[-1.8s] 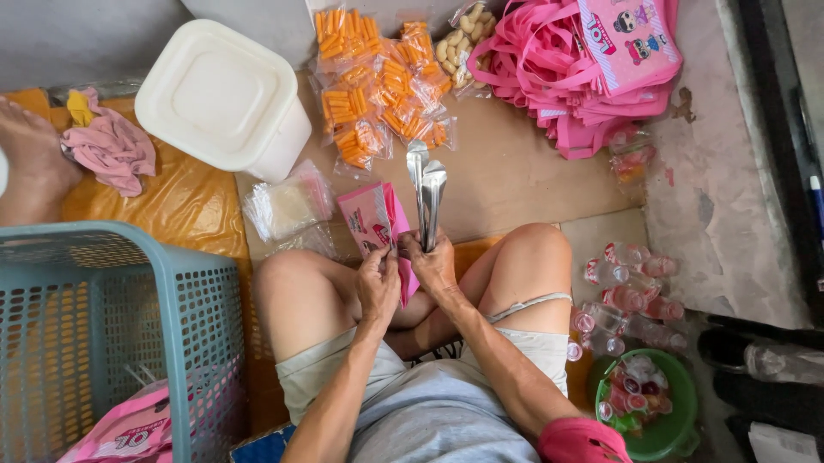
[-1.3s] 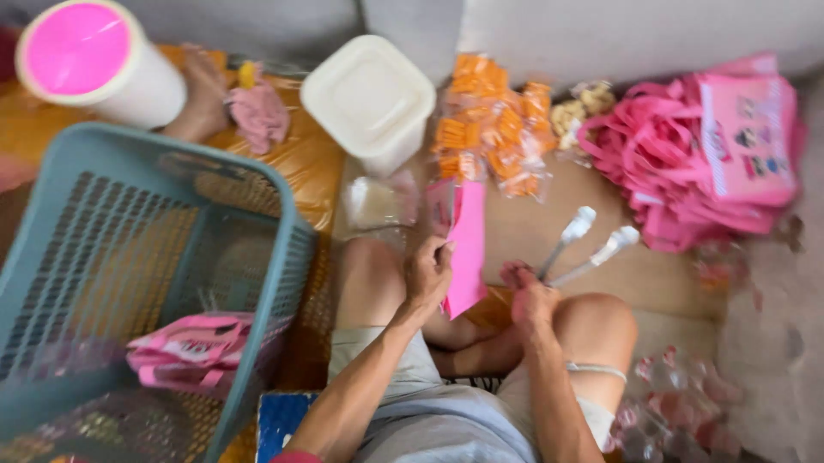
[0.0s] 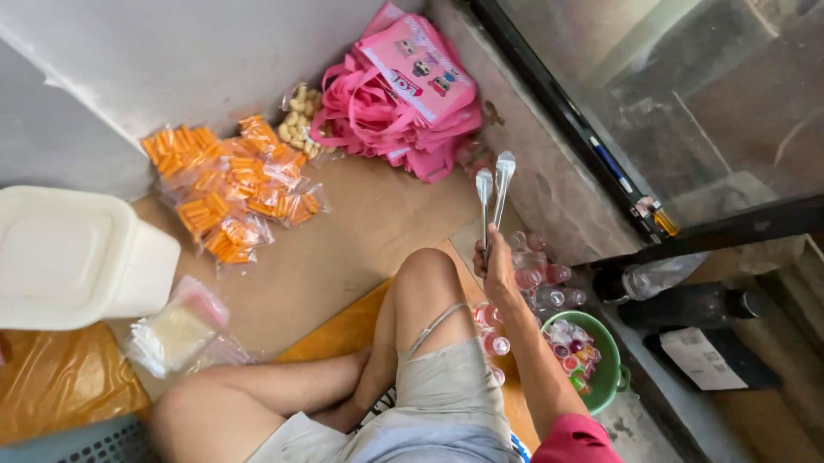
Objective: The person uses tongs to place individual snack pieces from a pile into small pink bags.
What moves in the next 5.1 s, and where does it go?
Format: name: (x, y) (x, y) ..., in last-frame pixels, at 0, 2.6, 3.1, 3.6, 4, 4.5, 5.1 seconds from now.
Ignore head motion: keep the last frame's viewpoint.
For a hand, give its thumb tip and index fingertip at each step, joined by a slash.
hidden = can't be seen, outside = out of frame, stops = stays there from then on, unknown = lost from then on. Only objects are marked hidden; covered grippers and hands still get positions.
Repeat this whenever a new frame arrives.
metal tongs: (493, 199) (434, 136) (436, 125) (421, 180) (398, 319) (340, 343) (311, 290)
pink gift bag: (417, 67) (417, 67) (419, 58) (332, 135) (344, 360) (332, 346) (306, 321)
right hand: (493, 226)/(479, 242) (441, 147)/(436, 157) (441, 138)/(436, 145) (455, 210)/(439, 213) (450, 323)/(423, 316) (392, 342)/(371, 336) (319, 355)/(320, 330)

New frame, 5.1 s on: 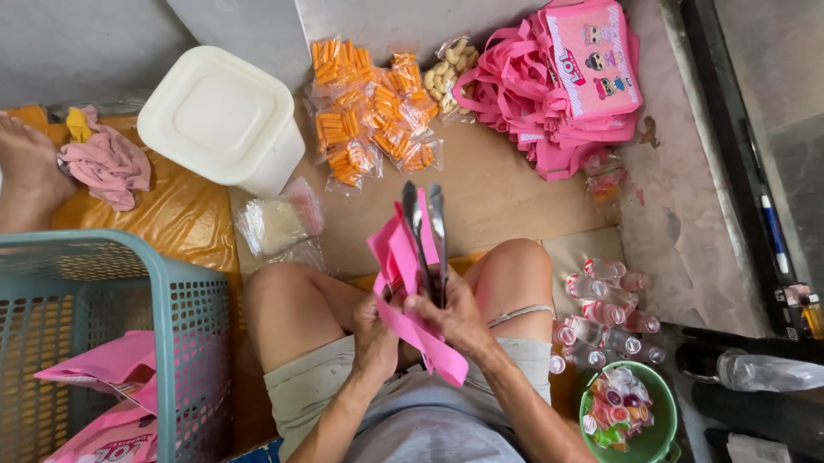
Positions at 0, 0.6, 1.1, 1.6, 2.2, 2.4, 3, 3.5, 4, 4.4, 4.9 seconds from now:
metal tongs: (426, 238) (472, 207) (496, 184) (586, 220) (551, 257) (550, 258) (573, 238) (508, 234) (443, 190) (445, 165) (435, 173)
pink gift bag: (406, 264) (396, 269) (424, 248) (436, 237) (428, 242) (425, 240) (422, 240) (397, 248) (387, 250) (381, 250) (379, 251)
packet of jelly cups: (604, 184) (604, 184) (604, 184) (604, 184) (604, 184) (604, 184) (606, 198) (500, 181) hidden hidden hidden
left hand: (407, 292)/(413, 289) (341, 275)/(324, 276) (389, 275)/(384, 232) (403, 265)/(398, 224) (401, 269)/(389, 229) (399, 270)/(387, 231) (397, 270)/(385, 232) (384, 277)/(368, 236) (372, 282)/(361, 242) stops
right hand: (412, 299)/(419, 277) (468, 268)/(473, 256) (484, 219)/(489, 235) (590, 224)/(573, 223) (554, 264)/(546, 272) (552, 269)/(538, 275) (572, 246)/(563, 251) (535, 254)/(528, 273) (463, 209)/(459, 227) (448, 181)/(457, 184) (446, 187)/(449, 186)

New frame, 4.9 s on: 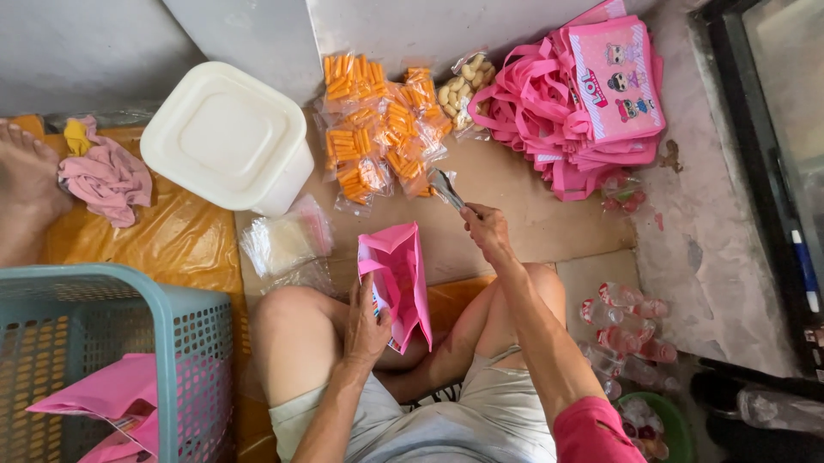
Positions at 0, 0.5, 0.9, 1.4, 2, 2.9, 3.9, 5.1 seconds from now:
metal tongs: (451, 195) (466, 183) (461, 188) (446, 206) (450, 276) (491, 185) (494, 201) (516, 206)
pink gift bag: (394, 280) (394, 280) (394, 281) (391, 281) (397, 296) (413, 275) stops
packet of orange snack sticks: (420, 181) (430, 179) (425, 175) (432, 176) (406, 259) (408, 290) stops
packet of pale puffed snacks: hidden hidden hidden hidden hidden (472, 91) (472, 91) (506, 157)
left hand: (385, 311)/(371, 268) (387, 307)/(370, 267) (388, 307)/(369, 268) (385, 309)/(367, 270) (383, 306)/(373, 267) (404, 323)/(386, 275) (401, 322)/(382, 283) (392, 312)/(381, 276)
right hand: (463, 211)/(465, 209) (485, 203)/(484, 203) (475, 205)/(479, 208) (454, 213)/(450, 223) (483, 291)/(477, 279) (500, 204)/(497, 209) (510, 219)/(503, 223) (542, 240)/(537, 228)

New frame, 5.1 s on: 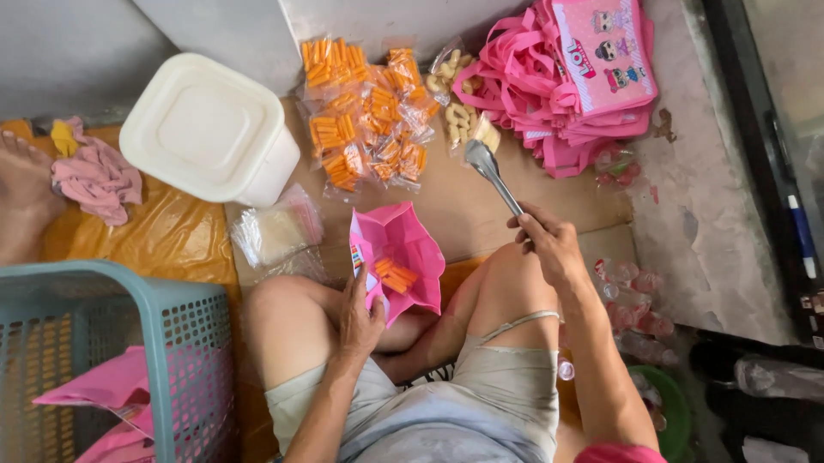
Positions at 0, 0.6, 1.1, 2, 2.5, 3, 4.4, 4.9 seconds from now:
metal tongs: (497, 184) (450, 291) (425, 302) (444, 259) (642, 286) (616, 290) (430, 215) (398, 232)
pink gift bag: (395, 257) (396, 263) (401, 261) (394, 260) (390, 258) (392, 261) (384, 249) (377, 251)
packet of orange snack sticks: (394, 274) (389, 279) (393, 274) (400, 265) (411, 264) (409, 264) (392, 267) hidden
packet of pale puffed snacks: (484, 134) (408, 254) (392, 266) (393, 237) (405, 233) (405, 233) (389, 232) hidden
left hand: (379, 296)/(366, 261) (379, 325)/(363, 266) (384, 322)/(373, 263) (378, 323)/(364, 266) (395, 312)/(370, 263) (390, 293)/(369, 266) (373, 266)/(360, 257) (375, 269)/(369, 256)
right hand: (523, 218)/(519, 206) (488, 319)/(481, 304) (428, 310)/(454, 312) (474, 293)/(471, 273) (609, 306)/(626, 318) (602, 322)/(623, 331) (412, 254)/(423, 253) (393, 265)/(401, 261)

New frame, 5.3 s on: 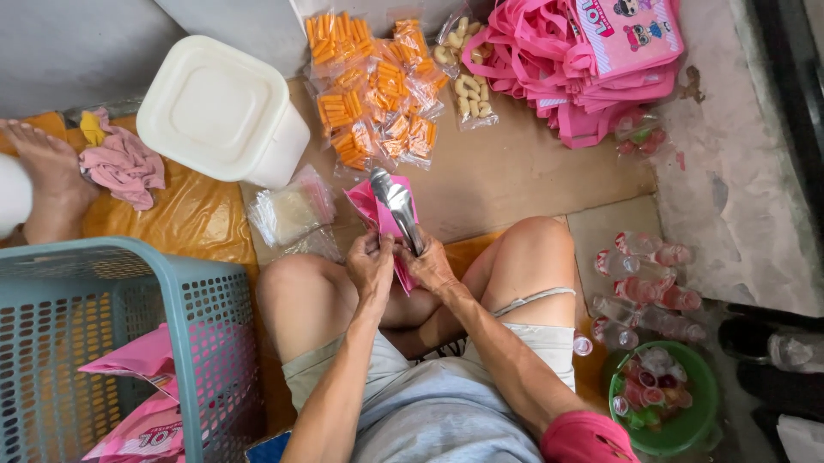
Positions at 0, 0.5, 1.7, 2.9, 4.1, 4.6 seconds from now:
metal tongs: (399, 211) (507, 184) (604, 158) (623, 64) (423, 247) (436, 241)
pink gift bag: (384, 225) (329, 293) (137, 381) stops
pink gift bag: (630, 31) (630, 31) (630, 31) outside (402, 284) (413, 288)
left hand: (397, 235)/(385, 232) (290, 262)/(295, 270) unknown
right hand: (390, 248)/(402, 245) (457, 216)/(462, 218) (600, 187)/(593, 193) (627, 99)/(617, 104) (406, 295)/(415, 275) (415, 284)/(423, 270)

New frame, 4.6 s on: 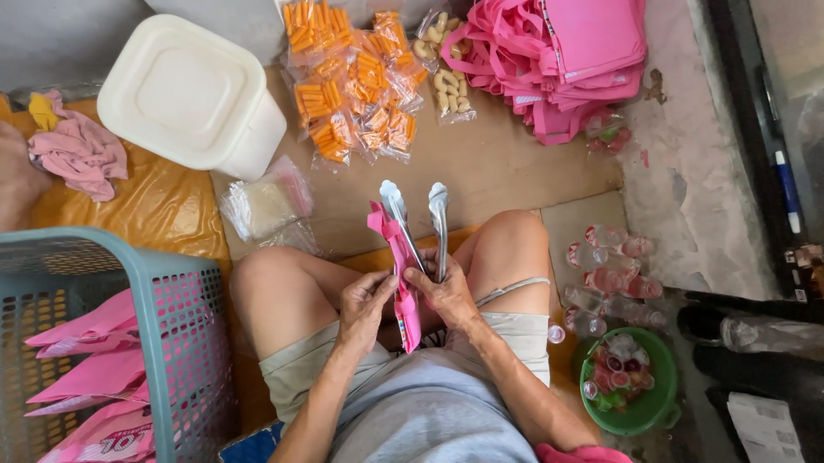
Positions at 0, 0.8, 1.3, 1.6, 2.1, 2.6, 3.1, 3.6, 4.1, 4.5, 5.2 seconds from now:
metal tongs: (418, 229) (394, 211) (545, 151) (597, 200) (619, 148) (587, 192) (432, 248) (465, 141) (468, 129) (474, 187) (433, 156)
pink gift bag: (398, 273) (394, 258) (376, 226) (400, 218) (398, 219) (385, 220) (381, 222) (385, 223) stops
packet of pale puffed snacks: (452, 94) (452, 94) (452, 94) (452, 94) (452, 94) (452, 94) (452, 94) (452, 94) (453, 87) (447, 157) (376, 242)
packet of jelly cups: (604, 127) (604, 127) (604, 127) (604, 127) (608, 125) (554, 153) (395, 239) hidden hidden hidden hidden
left hand: (398, 277)/(401, 272) (381, 259)/(380, 254) (354, 247)/(357, 232) (412, 250)/(378, 227) (405, 259)/(380, 227) (395, 263)/(374, 230) (394, 267)/(373, 228) (391, 275)/(359, 234) (380, 264)/(354, 233) (397, 277)/(353, 228) (402, 281)/(352, 224)
right hand: (398, 271)/(405, 259) (411, 251)/(419, 231) (549, 180)/(529, 195) (596, 212)/(588, 218) (616, 164)/(605, 173) (607, 223)/(598, 215) (454, 262)/(452, 256) (472, 156)/(470, 166) (471, 143)/(468, 147) (505, 219)/(497, 208) (445, 175)/(450, 183)

